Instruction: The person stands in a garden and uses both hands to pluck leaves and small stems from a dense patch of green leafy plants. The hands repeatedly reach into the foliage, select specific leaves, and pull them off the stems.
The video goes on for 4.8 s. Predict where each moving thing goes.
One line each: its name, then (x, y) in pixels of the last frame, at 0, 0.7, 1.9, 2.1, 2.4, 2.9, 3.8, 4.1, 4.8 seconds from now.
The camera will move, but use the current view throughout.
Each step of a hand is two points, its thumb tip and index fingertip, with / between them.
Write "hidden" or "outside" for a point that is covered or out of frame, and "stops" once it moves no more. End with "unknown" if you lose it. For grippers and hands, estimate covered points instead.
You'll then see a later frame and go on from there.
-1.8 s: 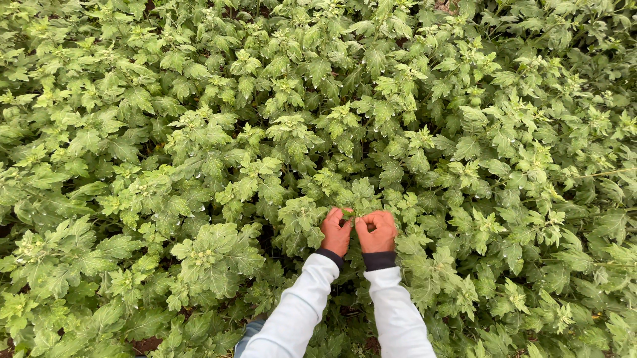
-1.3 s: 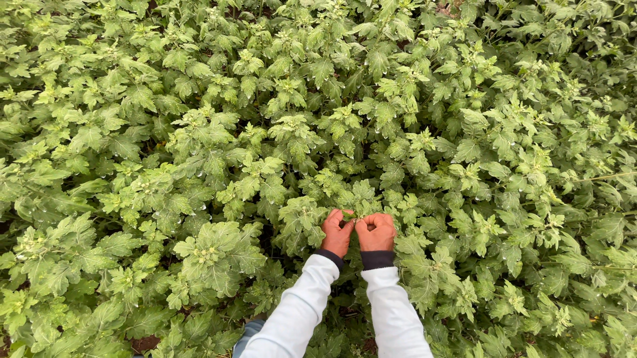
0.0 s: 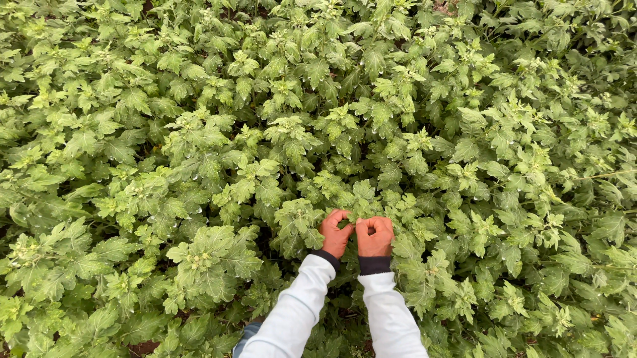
leafy green plant shoot: (356, 208) (348, 210) (348, 214) (348, 215) (347, 217) (345, 219) (352, 182) (352, 182) hidden
leafy green plant shoot: (289, 133) (289, 133) (289, 133) (289, 133) (289, 133) (289, 133) (289, 133) (289, 133) (289, 154)
left hand: (354, 222)/(353, 219) (351, 221)/(347, 221) (355, 227)/(345, 226) (356, 227)/(345, 227) (355, 227)/(344, 226) (353, 228)/(343, 227) (344, 212)/(340, 209) (293, 191)/(282, 186) (291, 178)/(284, 164)
right hand: (360, 222)/(363, 230) (367, 219)/(361, 218) (356, 222)/(357, 223) (356, 224)/(358, 224) (356, 224)/(359, 225) (356, 226)/(357, 226) (380, 213)/(374, 224) (347, 194)/(347, 189) (308, 169)/(314, 167)

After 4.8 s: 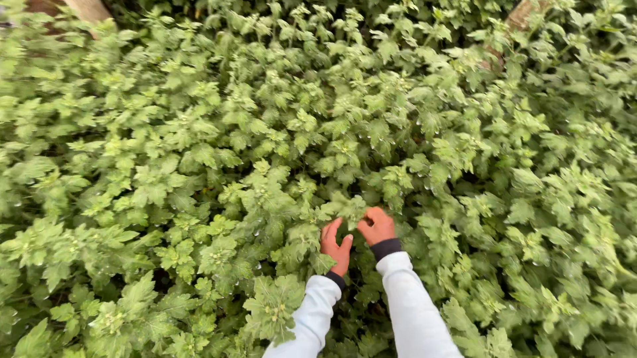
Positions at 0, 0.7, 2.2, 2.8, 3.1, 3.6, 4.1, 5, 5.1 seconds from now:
leafy green plant shoot: (344, 209) (344, 230) (347, 232) (343, 232) (344, 230) (347, 225) (345, 225) stops
left hand: (349, 235)/(342, 221) (343, 245)/(342, 243) (345, 242)/(349, 241) (343, 241)/(343, 240) (347, 238)/(345, 238) (342, 234)/(346, 229) (339, 235)/(344, 233) (334, 236)/(338, 235) (332, 237)/(337, 236)
right hand: (362, 223)/(367, 222) (354, 240)/(357, 238) (359, 248)/(362, 247) (349, 245)/(349, 236) (357, 241)/(356, 241) (351, 241)/(354, 244) (356, 238)/(355, 242) (352, 240)/(353, 237) (352, 236)/(352, 236)

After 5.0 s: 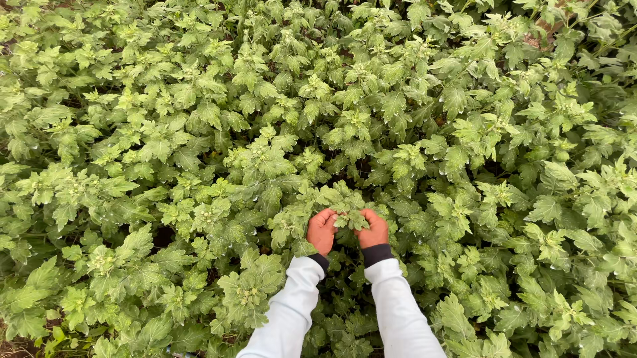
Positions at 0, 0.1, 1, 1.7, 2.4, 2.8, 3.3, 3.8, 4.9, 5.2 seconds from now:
leafy green plant shoot: (343, 207) (342, 208) (337, 204) (328, 202) (369, 163) stops
leafy green plant shoot: (482, 133) (482, 133) (482, 133) (482, 133) (482, 133) (483, 137) (418, 189) (426, 187) stops
left hand: (336, 216)/(341, 216) (334, 217)/(339, 216) (338, 217)/(332, 215) (327, 214)/(317, 214) (339, 218)/(330, 206) (360, 227)/(362, 219) (409, 214)/(421, 197) (416, 203)/(421, 192) (416, 204)/(419, 203) (418, 203)/(423, 201)
right hand: (354, 222)/(355, 219) (354, 218)/(355, 218) (346, 222)/(354, 215) (342, 216)/(342, 209) (405, 198)/(407, 195) (447, 161)/(452, 156) (403, 223)/(405, 235) (446, 212)/(445, 206) (445, 202)/(438, 197) (438, 203)/(433, 203)

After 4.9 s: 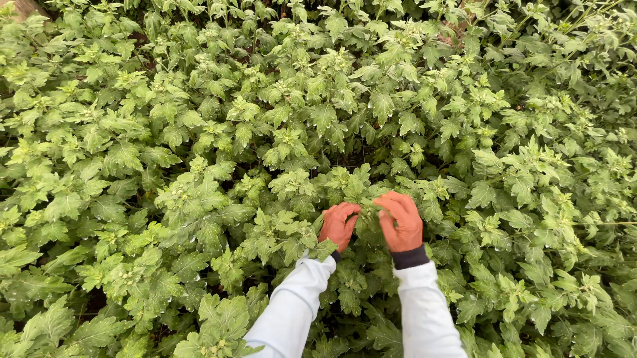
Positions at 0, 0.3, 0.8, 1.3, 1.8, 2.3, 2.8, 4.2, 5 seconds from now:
left hand: (358, 214)/(361, 213) (360, 213)/(364, 210) (362, 214)/(367, 213) (358, 209)/(362, 207) (359, 210)/(360, 210) (347, 205)/(351, 204) stops
right hand: (382, 209)/(375, 205) (378, 210)/(373, 211) (381, 214)/(378, 217) (385, 209)/(383, 212) (367, 213)/(367, 215) (368, 213)/(369, 203) (366, 214)/(363, 211) (366, 212)/(364, 217) (362, 209)/(363, 214)

